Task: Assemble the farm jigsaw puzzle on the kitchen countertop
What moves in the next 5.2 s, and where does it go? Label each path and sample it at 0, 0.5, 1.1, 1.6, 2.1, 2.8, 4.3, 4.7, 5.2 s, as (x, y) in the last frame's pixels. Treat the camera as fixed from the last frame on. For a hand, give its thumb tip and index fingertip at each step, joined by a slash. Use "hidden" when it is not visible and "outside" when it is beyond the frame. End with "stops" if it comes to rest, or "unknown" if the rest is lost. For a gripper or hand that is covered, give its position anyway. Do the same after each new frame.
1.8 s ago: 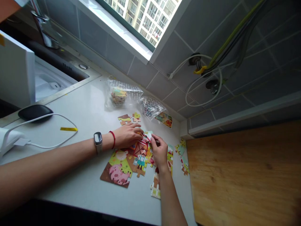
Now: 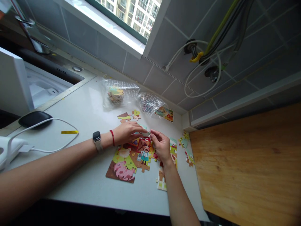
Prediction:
light blue puzzle piece with red roof edge: (146, 132) (136, 122) (135, 122) hidden hidden (131, 124) stops
light blue and green puzzle piece: (188, 153) (188, 153) (188, 153) (188, 153) (188, 153) (188, 153) (188, 153) (189, 153) (159, 137)
left hand: (143, 135)/(147, 133) (133, 124)/(133, 120) (135, 126)/(137, 127) (134, 125)/(137, 126) (132, 125)/(135, 125) (124, 110)/(129, 110) (136, 127)/(138, 128) (137, 127)/(138, 129) (138, 134)/(142, 131)
right hand: (151, 133)/(150, 130) (152, 134)/(149, 132) (152, 135)/(149, 132) (152, 136)/(148, 132) (143, 140)/(140, 133) (167, 133)/(164, 129) (189, 148)/(193, 146) (184, 154)/(188, 154) (157, 144)/(155, 132)

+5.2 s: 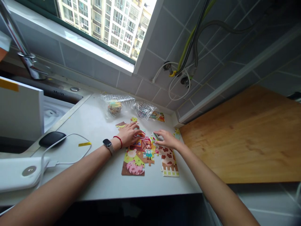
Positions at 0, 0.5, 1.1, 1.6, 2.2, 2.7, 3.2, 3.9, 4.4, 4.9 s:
light blue and green puzzle piece: (156, 136) (148, 132) (149, 131) (147, 132) (148, 131) (149, 134) stops
brown and yellow striped puzzle piece: (121, 125) (121, 125) (121, 125) (121, 125) (121, 125) (121, 125) (122, 125) (124, 125) (132, 125) (145, 125)
left hand: (139, 136)/(142, 133) (139, 137)/(141, 135) (139, 137)/(142, 135) (139, 137)/(141, 135) (139, 138)/(141, 135) (138, 133)/(141, 130) (127, 125)/(126, 121) (121, 127)/(120, 123) (129, 125)/(127, 123) (140, 123)/(137, 122)
right hand: (156, 142)/(153, 133) (147, 137)/(146, 134) (146, 136)/(147, 129) (146, 136)/(149, 132) (148, 135)/(147, 130) (167, 137)/(169, 144) (186, 159)/(180, 165) (180, 161)/(178, 165) (179, 163)/(178, 166) (179, 164)/(179, 168)

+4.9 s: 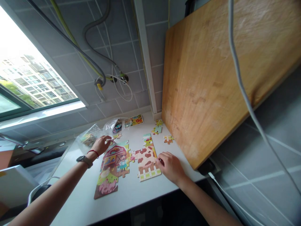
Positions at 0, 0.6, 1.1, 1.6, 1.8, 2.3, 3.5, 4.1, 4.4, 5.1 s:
yellow-green patterned puzzle piece: (159, 122) (159, 123) (157, 124) (155, 126) (154, 126) (152, 126) (135, 145) stops
left hand: (110, 140)/(112, 140) (153, 126)/(159, 123) (156, 126)/(156, 122) (153, 128)/(153, 124) (153, 127)/(153, 124) (149, 129)/(149, 123) (131, 149)/(132, 146) (128, 149)/(131, 147) (129, 151)/(133, 150) (129, 154)/(133, 151)

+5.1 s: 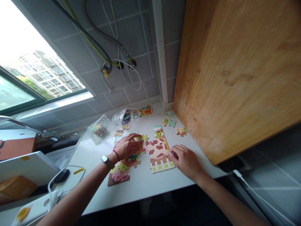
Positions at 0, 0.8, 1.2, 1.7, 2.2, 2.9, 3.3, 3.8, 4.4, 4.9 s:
pale blue sky puzzle piece: (172, 123) (172, 123) (172, 123) (172, 123) (172, 123) (172, 123) (172, 123) (172, 123) (170, 115) (167, 114)
left hand: (139, 145)/(144, 142) (140, 150)/(143, 141) (147, 152)/(148, 140) (147, 136)/(144, 139) (122, 142)/(124, 144) (115, 147)/(119, 152) (115, 148)/(118, 154) (117, 147)/(118, 154) (117, 147)/(118, 154) (118, 148)/(121, 153)
right hand: (171, 152)/(173, 157) (171, 152)/(172, 157) (171, 152)/(172, 157) (170, 152)/(172, 157) (170, 147)/(173, 151) (171, 139)/(172, 135) (174, 136)/(179, 132) (173, 138)/(172, 129) (166, 114)/(168, 112) (169, 117)/(169, 114)

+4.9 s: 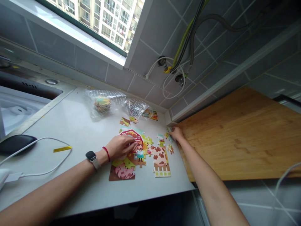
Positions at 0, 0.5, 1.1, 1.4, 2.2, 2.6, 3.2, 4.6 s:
pale blue sky puzzle piece: (170, 129) (157, 139) (156, 141) (152, 136) (148, 133) stops
left hand: (136, 143)/(132, 148) (135, 142)/(131, 147) (136, 142)/(131, 148) (136, 142)/(131, 148) (136, 142)/(134, 146) (136, 142)/(134, 146) (135, 142)/(132, 147) (126, 125)/(126, 120)
right hand: (169, 132)/(170, 129) (159, 146)/(155, 142) (159, 146)/(155, 142) (156, 140)/(152, 137) (149, 137)/(145, 137) (148, 137)/(144, 137) (165, 133)/(162, 132) (176, 140)/(173, 140)

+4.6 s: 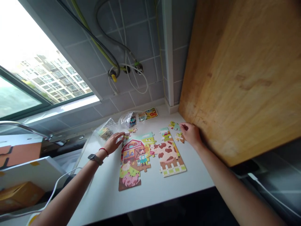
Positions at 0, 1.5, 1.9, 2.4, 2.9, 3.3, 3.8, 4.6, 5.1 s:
brown and yellow striped puzzle piece: (126, 136) (153, 159) (154, 159) (155, 159) (154, 159) (154, 156) (157, 143) (151, 152) (144, 173)
left hand: (124, 139)/(125, 135) (151, 157)/(149, 160) (151, 155)/(150, 157) (148, 168)/(153, 163) (147, 167)/(155, 163) (150, 162)/(152, 159) (153, 147)/(157, 145) (146, 157)/(146, 147) (138, 182)/(137, 171)

